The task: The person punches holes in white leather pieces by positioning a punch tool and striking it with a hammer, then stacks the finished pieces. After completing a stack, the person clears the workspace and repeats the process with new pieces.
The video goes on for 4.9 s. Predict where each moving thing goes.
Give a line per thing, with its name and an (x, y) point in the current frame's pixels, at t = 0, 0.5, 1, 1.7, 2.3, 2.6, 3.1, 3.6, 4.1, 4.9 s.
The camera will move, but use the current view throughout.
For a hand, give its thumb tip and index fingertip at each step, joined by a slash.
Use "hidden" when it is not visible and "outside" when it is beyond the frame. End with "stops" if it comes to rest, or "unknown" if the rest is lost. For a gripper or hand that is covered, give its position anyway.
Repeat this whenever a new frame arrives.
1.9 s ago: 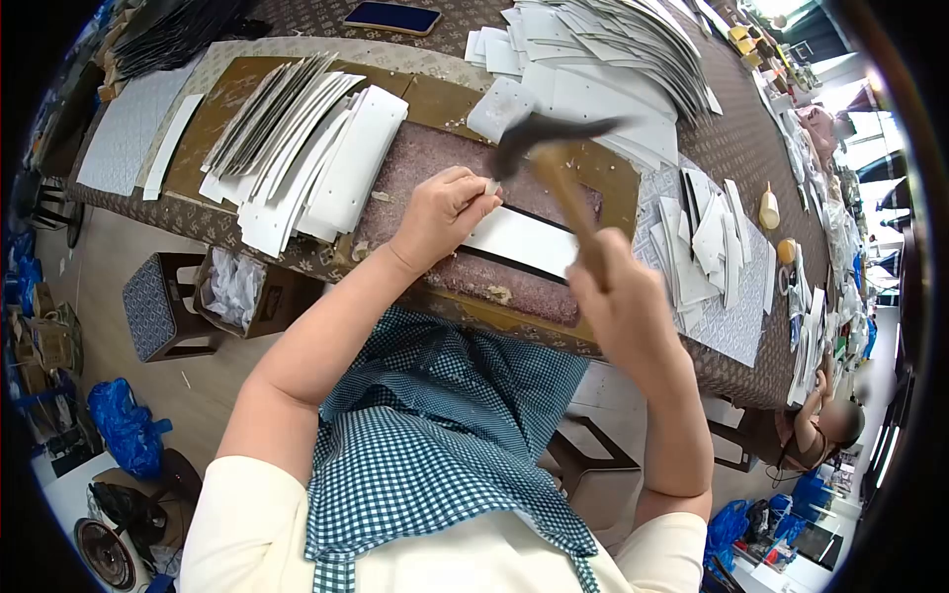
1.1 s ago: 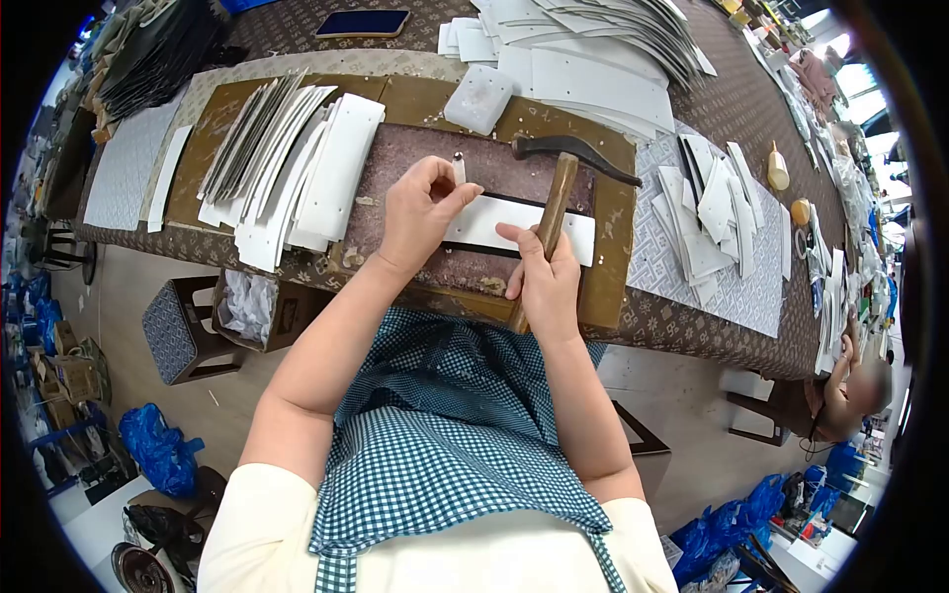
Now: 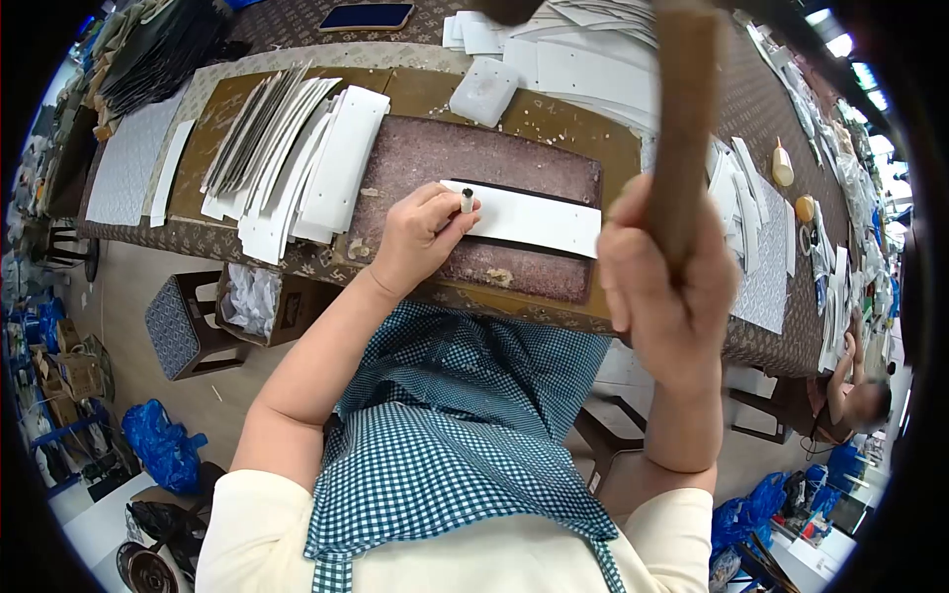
wooden-handled hammer: (685, 104) (853, 124) (620, 210) (597, 212) (595, 215) (597, 215) (595, 214) (864, 178) hidden (595, 210)
small white-wrapped hole punch: (466, 202) (470, 202) (461, 198) (392, 179) (450, 166) (521, 172) (528, 175) (538, 175) (539, 179) (511, 159)
white leather strip with black edges: (522, 219) (522, 219) (522, 219) (473, 208) stops
left hand: (472, 214)/(470, 208) (472, 215)/(463, 210) (466, 217)/(458, 210) (413, 194)/(395, 202) (463, 169)/(467, 159) (530, 188)/(530, 179) (538, 193)/(536, 183) (542, 193)/(536, 189) (542, 195)/(532, 190) (522, 178)/(511, 174)
right hand: (604, 233)/(615, 217) (721, 252)/(706, 244) (592, 270)/(591, 273) (567, 245)/(564, 251) (566, 246)/(564, 251) (567, 246)/(562, 251) (565, 245)/(563, 251) (777, 228)/(763, 218) (830, 236)/(806, 214) (569, 235)/(561, 241)

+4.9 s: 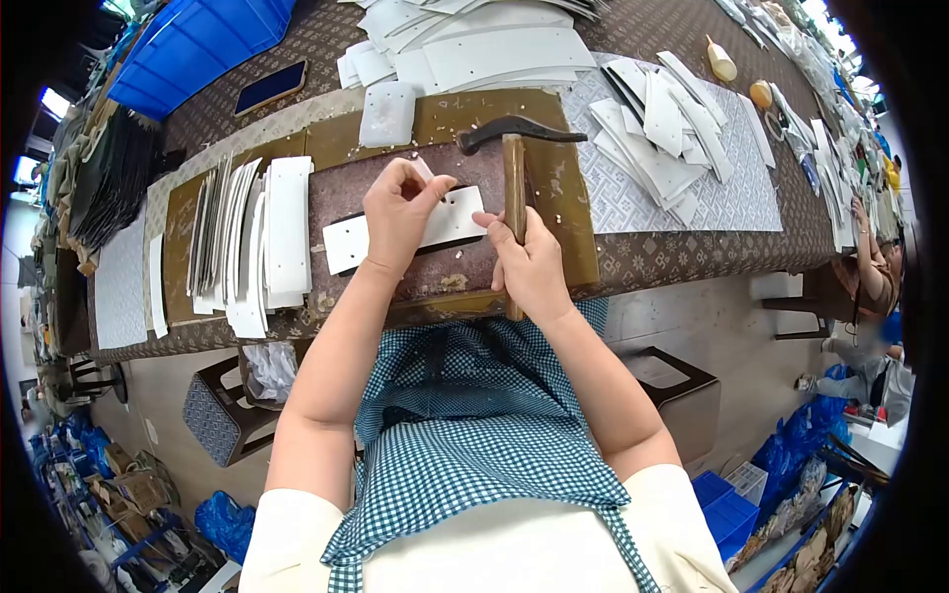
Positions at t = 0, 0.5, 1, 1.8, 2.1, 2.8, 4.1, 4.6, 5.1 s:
wooden-handled hammer: (515, 185) (515, 185) (514, 185) (651, 76) (525, 211) (498, 166) (542, 165) (533, 177) (527, 166)
small white-wrapped hole punch: (424, 170) (437, 204) (444, 208) (459, 210) (455, 212) (416, 210) hidden (460, 115) (158, 282)
white leather strip with black edges: (405, 230) (405, 230) (405, 230) (405, 230) (405, 230) (405, 230) (384, 103) (665, 113) (665, 113)
left hand: (441, 183)/(430, 184) (452, 217)/(449, 207) (457, 221)/(453, 213) (465, 225)/(452, 223) (465, 224)/(452, 221) (439, 214)/(432, 214) (368, 110)/(362, 96) (487, 111)/(484, 101) (162, 271)/(152, 274)
right hand: (497, 220)/(496, 227) (495, 221)/(494, 228) (493, 223)/(493, 229) (609, 245)/(622, 242) (549, 277)/(562, 265) (487, 208)/(493, 216) (514, 203)/(514, 211) (514, 199)/(510, 203) (511, 197)/(509, 203)

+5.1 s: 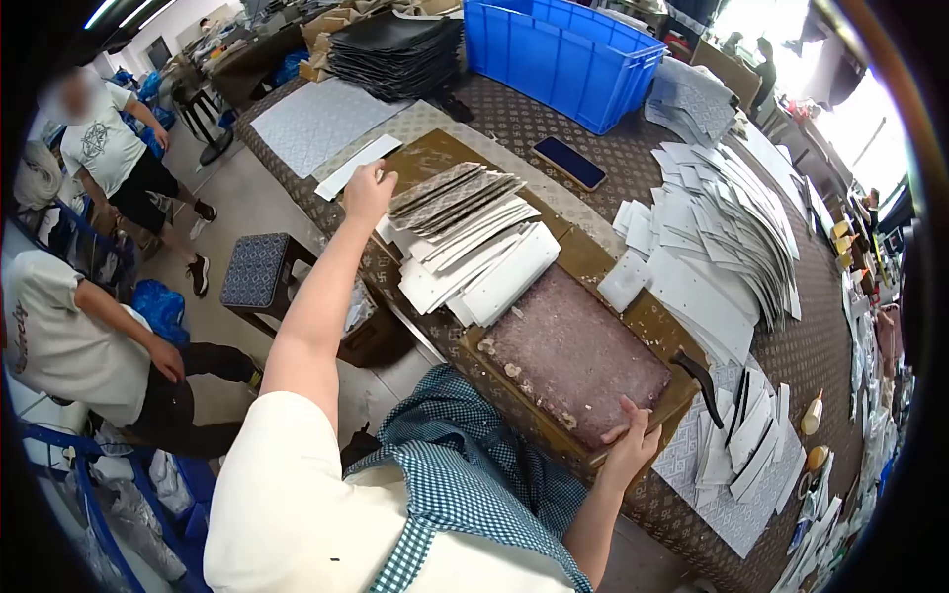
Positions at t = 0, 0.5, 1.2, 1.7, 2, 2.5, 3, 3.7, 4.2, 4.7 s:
wooden-handled hammer: (670, 400) (664, 391) (662, 393) (665, 396) (676, 404) (687, 431) (643, 380) (645, 381) (785, 351) (822, 372)
small white-wrapped hole punch: (380, 173) (361, 168) (333, 161) (392, 198) (488, 241) (564, 321) (554, 313) (591, 326) (598, 333) (598, 335)
white leather strip with black edges: (354, 165) (364, 160) (405, 145) (472, 207) (575, 301) (608, 384) stops
plain white leather strip: hidden hidden (392, 121) (459, 207) stops
left hand: (393, 174)/(381, 163) (342, 186)/(325, 183) (355, 157)/(350, 158) (417, 199)/(410, 195) (519, 249)/(516, 244) (577, 335)/(578, 316) (560, 325)/(561, 314) (594, 338)/(596, 331) (595, 345)/(596, 339) (593, 348)/(593, 341)
right hand: (647, 408)/(640, 408) (643, 403)/(635, 405) (641, 401)/(635, 403) (643, 403)/(637, 403) (646, 409)/(641, 410) (650, 440)/(647, 440) (613, 394)/(609, 397) (616, 393)/(611, 398) (713, 392)/(711, 389) (759, 396)/(741, 397)

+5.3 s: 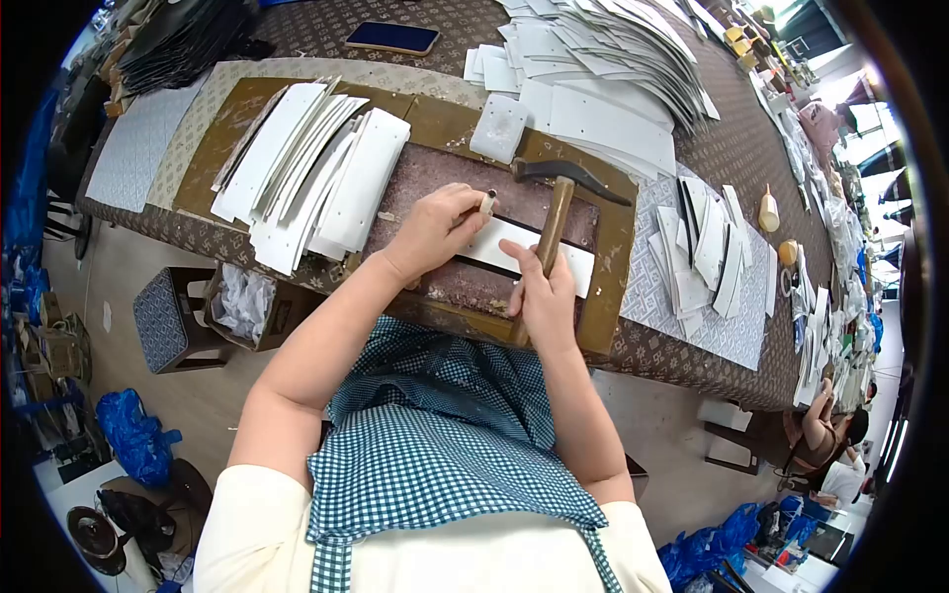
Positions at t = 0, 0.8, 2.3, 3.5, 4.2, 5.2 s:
wooden-handled hammer: (556, 219) (557, 224) (564, 253) (631, 272) (684, 263) (634, 281)
small white-wrapped hole punch: (488, 203) (463, 221) (480, 231) (581, 231) (591, 239) (581, 242)
left hand: (484, 218)/(487, 207) (472, 237)/(472, 219) (480, 242)/(475, 231) (584, 247)/(585, 239) stops
right hand: (531, 245)/(527, 254) (528, 250)/(527, 257) (565, 314)/(580, 306) (599, 289)/(593, 294) (667, 319)/(678, 315) (609, 302)/(600, 301)

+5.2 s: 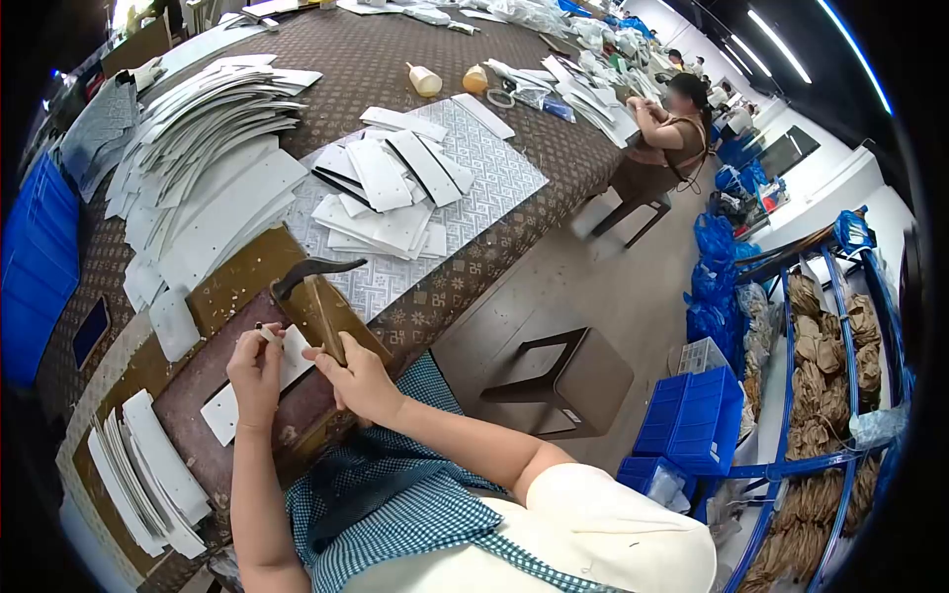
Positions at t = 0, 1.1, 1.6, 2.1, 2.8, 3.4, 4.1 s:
wooden-handled hammer: (319, 311) (319, 317) (316, 197) (297, 196) (304, 320) (304, 321) (375, 284)
small white-wrapped hole punch: (268, 335) (272, 349) (281, 349) (285, 350) (281, 355) (214, 390) (183, 382)
white leather strip with black edges: (258, 385) (258, 385) (258, 385) (258, 385) (258, 385) (264, 378) (212, 353)
left hand: (274, 338)/(274, 332) (286, 358)/(280, 351) (292, 359)/(286, 356) (292, 359)/(285, 361) (290, 360)/(289, 355) (229, 388)/(220, 371) (201, 384)/(199, 389)
right hand: (318, 352)/(321, 352) (314, 357)/(315, 355) (320, 326)/(324, 310) (321, 341)/(334, 319) (310, 360)/(313, 356) (310, 362)/(313, 356) (357, 320)/(359, 325)

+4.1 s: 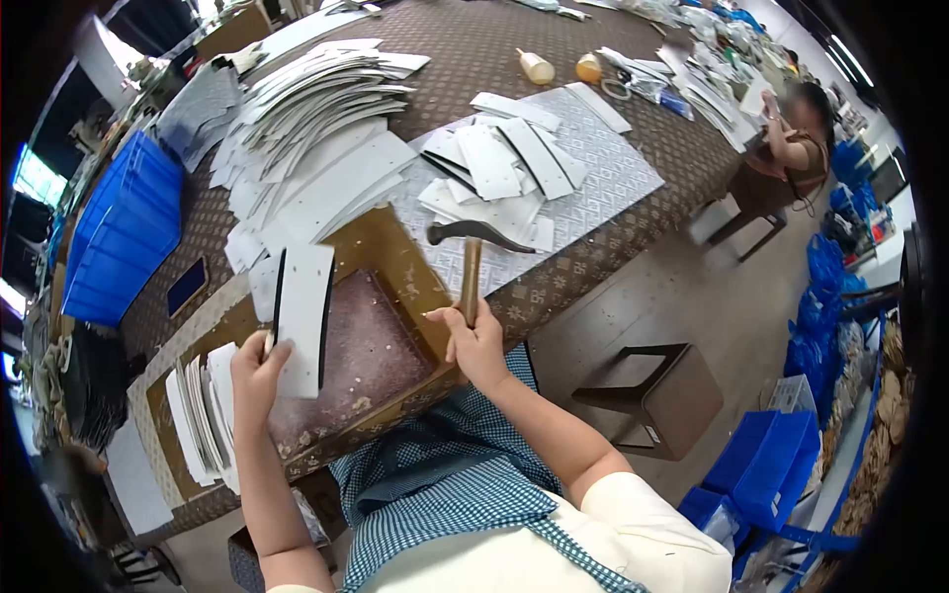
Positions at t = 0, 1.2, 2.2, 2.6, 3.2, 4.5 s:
wooden-handled hammer: (472, 274) (463, 280) (436, 290) (332, 315) (338, 311) (301, 325)
small white-wrapped hole punch: (268, 344) hidden hidden (270, 375) (279, 357) (288, 350)
white leather strip with black edges: (302, 320) (451, 186) stops
plain white leather strip: (185, 428) (179, 418) (348, 345) (344, 348) (350, 344) (350, 344)
left hand: (285, 347)/(283, 352) (199, 436)/(182, 442) (333, 375)/(308, 337) (278, 375)/(277, 367) (287, 358)/(285, 354) (295, 355)/(292, 352)
right hand: (449, 308)/(451, 312) (448, 309)/(450, 310) (423, 327)/(428, 326) (339, 355)/(339, 352) (339, 353)/(343, 351) (336, 368)/(349, 353)

